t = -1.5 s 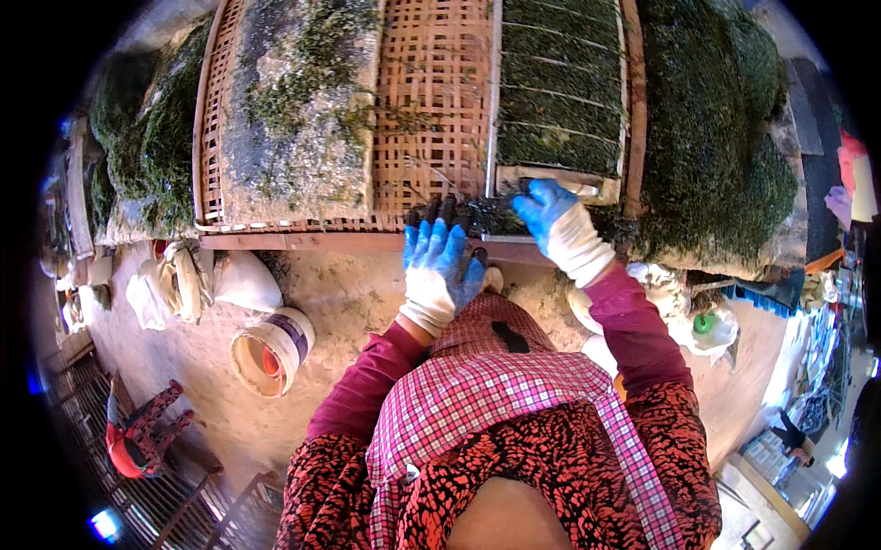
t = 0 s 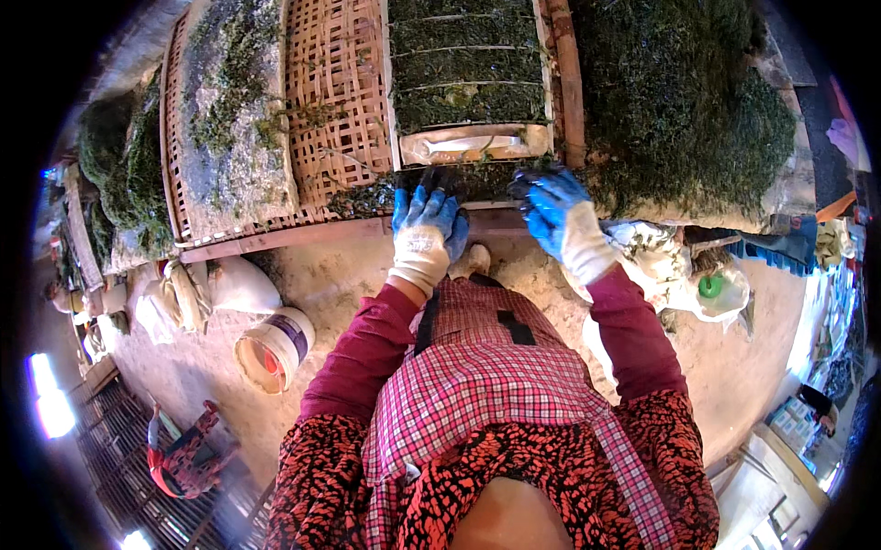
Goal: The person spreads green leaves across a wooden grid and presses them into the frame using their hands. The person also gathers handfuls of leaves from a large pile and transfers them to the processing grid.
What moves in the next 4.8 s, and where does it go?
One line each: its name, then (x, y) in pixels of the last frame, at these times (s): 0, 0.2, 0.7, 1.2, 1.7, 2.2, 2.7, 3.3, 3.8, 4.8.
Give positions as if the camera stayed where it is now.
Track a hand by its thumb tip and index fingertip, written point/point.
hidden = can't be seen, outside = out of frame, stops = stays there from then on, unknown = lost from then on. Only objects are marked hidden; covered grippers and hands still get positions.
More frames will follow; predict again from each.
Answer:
wooden press block with white handle: (475, 143) (475, 143) (475, 143) (475, 143) (475, 143) (475, 143) (470, 145) (457, 184) (228, 156) (230, 169)
wooden grid frame with slats: (468, 80) (468, 80) (468, 80) (468, 80) (468, 80) (468, 80) (468, 80) (468, 80) (468, 80) (482, 96)
handful of dark green leaves: (461, 184) (461, 185) (429, 189) (420, 185) (480, 180) (468, 181) stops
left hand: (461, 224)/(452, 208) (524, 242)/(515, 207) (512, 203)/(499, 192) (479, 239)/(456, 201) (484, 219)/(472, 192) (489, 227)/(466, 201) (440, 211)/(426, 192) (434, 216)/(415, 170) (240, 175)/(217, 173) (360, 218)/(394, 194)
right hand: (529, 217)/(522, 193) (571, 201)/(579, 159) (454, 215)/(437, 197) (440, 192)/(426, 163) (414, 204)/(401, 200) (504, 192)/(495, 168) (473, 155)/(479, 137) (459, 206)/(468, 194) (569, 177)/(576, 152) (543, 234)/(537, 223)

